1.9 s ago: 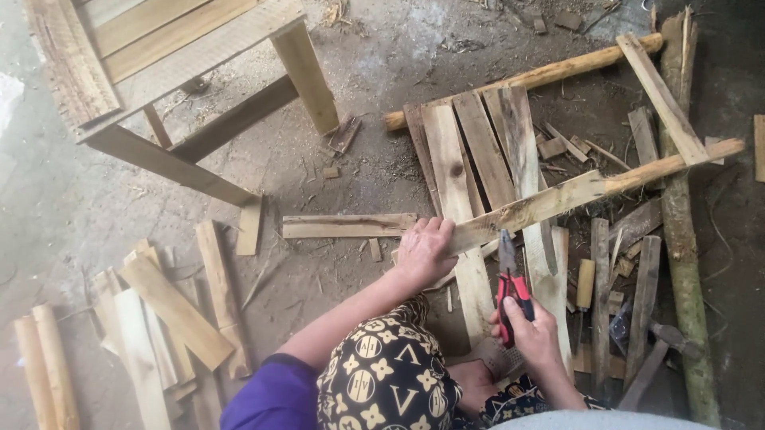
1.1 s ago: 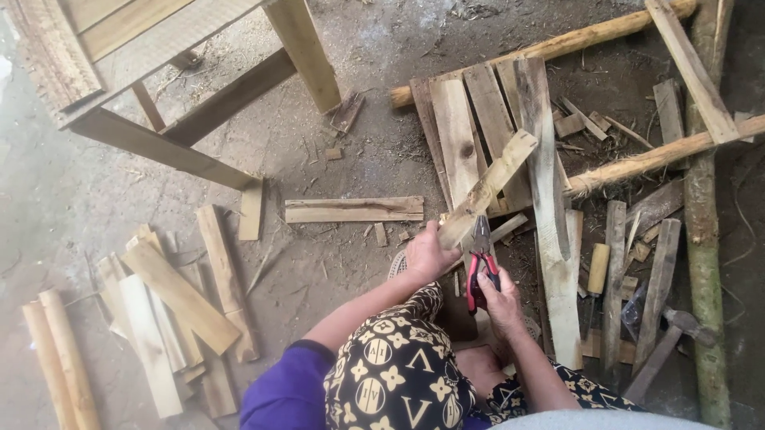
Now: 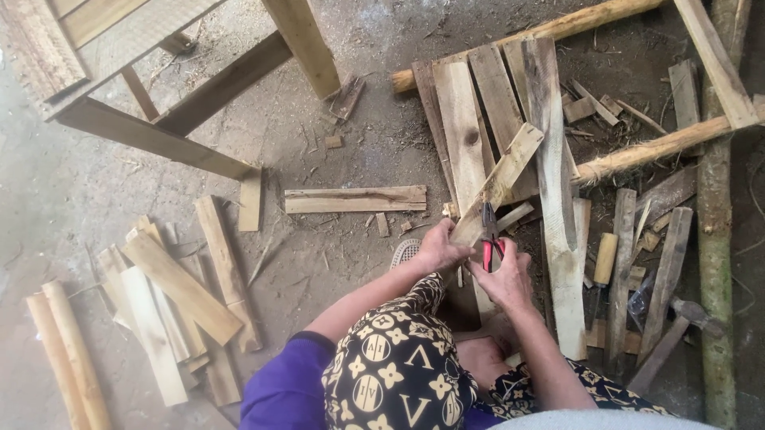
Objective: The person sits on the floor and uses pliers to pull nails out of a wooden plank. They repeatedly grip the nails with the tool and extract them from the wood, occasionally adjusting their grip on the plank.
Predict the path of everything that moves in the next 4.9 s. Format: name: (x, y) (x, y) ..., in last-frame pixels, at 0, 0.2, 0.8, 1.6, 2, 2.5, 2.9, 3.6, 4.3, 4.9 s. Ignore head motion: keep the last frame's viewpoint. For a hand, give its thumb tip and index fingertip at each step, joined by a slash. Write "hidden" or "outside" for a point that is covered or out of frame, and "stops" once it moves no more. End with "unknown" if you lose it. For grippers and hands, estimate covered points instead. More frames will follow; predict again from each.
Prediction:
wooden plank with nails: (493, 191) (494, 192) (491, 200) (501, 201) (487, 188) (461, 197) (456, 199) (438, 148) (456, 190) (452, 201)
red-handled pliers: (490, 239) (490, 239) (499, 242) (500, 260) (510, 252) (492, 255) (496, 260) (504, 232) (485, 229) (471, 241)
left hand: (476, 254)/(462, 235) (477, 256)/(463, 237) (482, 253)/(478, 239) (467, 267)/(476, 255) (458, 256)/(466, 250) (467, 249)/(464, 246) (458, 231)/(444, 219) (454, 142)/(444, 140) (429, 199)/(445, 167) (416, 180)/(436, 175)
right hand: (467, 262)/(498, 242) (473, 265)/(500, 244) (486, 270)/(496, 258) (482, 292)/(488, 278) (489, 271)/(494, 267) (492, 256)/(489, 267) (480, 269)/(492, 271) (491, 239)/(501, 240) (488, 233)/(489, 242) (460, 248)/(474, 256)

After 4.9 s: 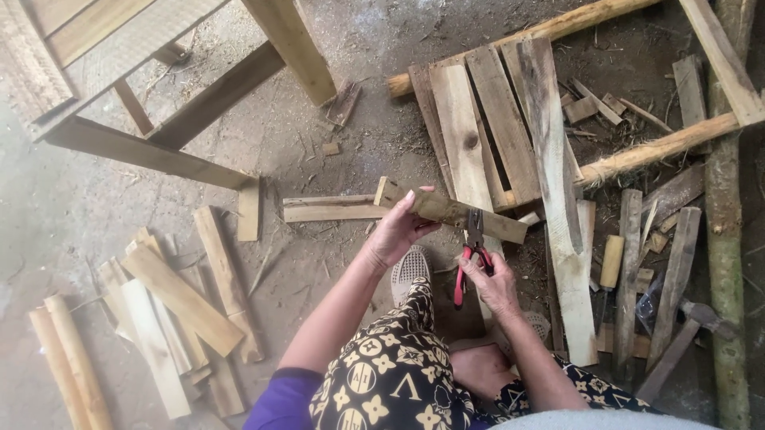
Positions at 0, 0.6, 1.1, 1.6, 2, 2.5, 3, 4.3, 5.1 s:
wooden plank with nails: (448, 211) (459, 240) (475, 274) (476, 278) (477, 270) (480, 270) (475, 273) (477, 278) (479, 280)
red-handled pliers: (471, 248) (486, 268) (503, 274) (505, 277) (501, 274) (496, 274) (510, 283) (500, 304) (501, 304)
left hand: (410, 192)/(432, 184) (448, 259)/(436, 236) (440, 229)/(462, 255) (468, 297)/(472, 287) (463, 290)/(471, 280) (466, 285)/(476, 276) (462, 290)/(466, 285) (476, 289)/(471, 263) (500, 292)/(493, 285)
right hand: (460, 256)/(475, 263) (466, 281)/(486, 282) (503, 302)/(519, 288) (511, 299)/(517, 297) (502, 300)/(507, 298) (491, 295)/(496, 289) (502, 304)/(513, 298) (498, 305)/(509, 305) (507, 309)/(510, 306)

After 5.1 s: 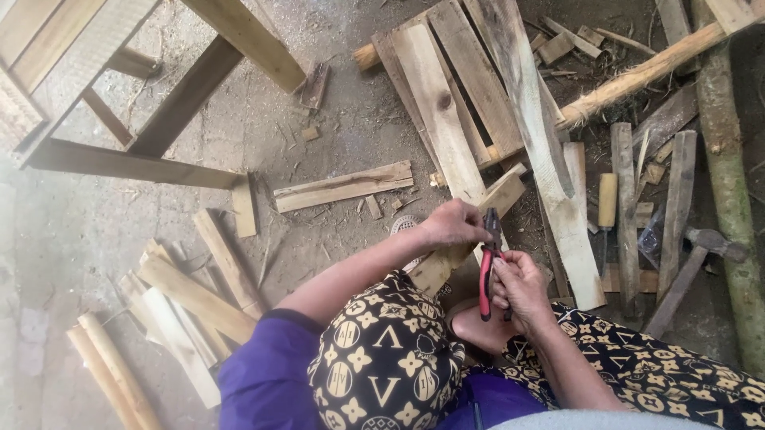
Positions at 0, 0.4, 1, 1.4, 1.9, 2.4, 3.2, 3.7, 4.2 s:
wooden plank with nails: (467, 235) (470, 238) (455, 219) (429, 187) (427, 186) (429, 190) (439, 193) (456, 184) (462, 162)
red-handled pliers: (491, 256) (495, 257) (508, 226) (481, 198) (460, 204) (449, 195) (469, 180) (496, 164) (498, 148)
left hand: (489, 244)/(483, 238) (493, 255)/(483, 254) (448, 255)/(452, 209) (426, 225)/(429, 179) (426, 223)/(429, 177) (442, 203)/(425, 187) (453, 218)/(441, 192) (454, 200)/(445, 174) (457, 159)/(467, 124)
right hand: (498, 260)/(502, 257) (502, 265)/(506, 256) (500, 242)/(513, 230) (479, 221)/(492, 201) (456, 230)/(467, 211) (442, 196)/(467, 190) (480, 207)/(493, 195) (508, 178)/(520, 176) (507, 170)/(516, 173)

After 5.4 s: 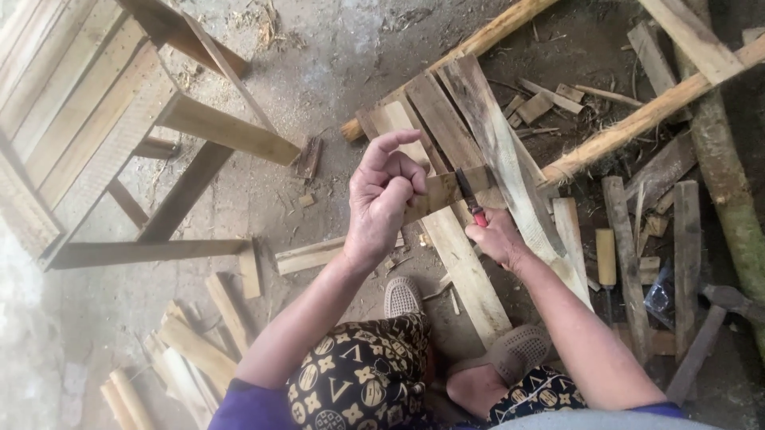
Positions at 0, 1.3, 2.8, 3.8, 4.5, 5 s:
wooden plank with nails: (445, 193) (425, 198) (391, 184) (376, 195) (410, 225) (410, 225)
red-handled pliers: (472, 203) (435, 280) (414, 211) (411, 228) (420, 264) (436, 281)
left hand: (402, 188)/(417, 133) (444, 226)/(477, 191) (365, 170)/(361, 135) (300, 195)/(291, 169) (380, 246)/(375, 227) (421, 251)/(422, 244)
right hand: (471, 229)/(477, 231) (430, 222)/(423, 227) (398, 232)/(404, 228) (398, 249)/(403, 243) (409, 285)/(413, 282) (423, 294)/(427, 297)

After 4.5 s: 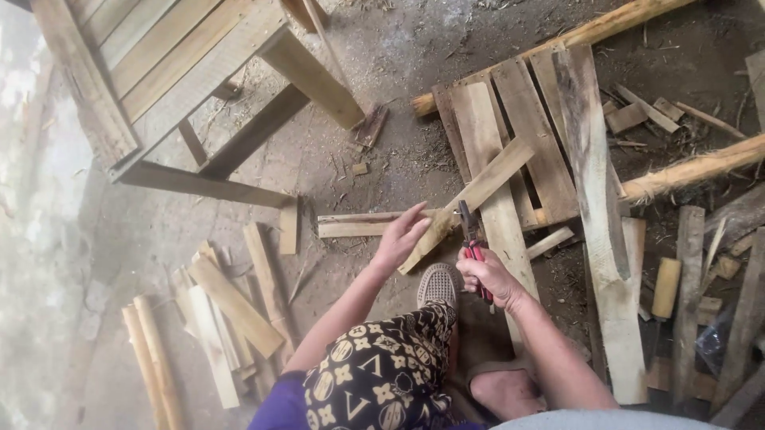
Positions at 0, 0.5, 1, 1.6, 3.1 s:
wooden plank with nails: (466, 203) (466, 203) (466, 203) (466, 203) (486, 222)
red-handled pliers: (472, 247) (487, 268) (488, 273) (489, 301) (493, 275)
left hand: (430, 222)/(427, 202) (474, 235)/(475, 229) (474, 236)/(474, 239) (431, 210)/(433, 210) (478, 261)/(472, 236)
right hand: (456, 266)/(461, 265) (471, 278)/(472, 282) (471, 295)/(496, 258) (475, 311)/(478, 304) (493, 283)/(500, 270)

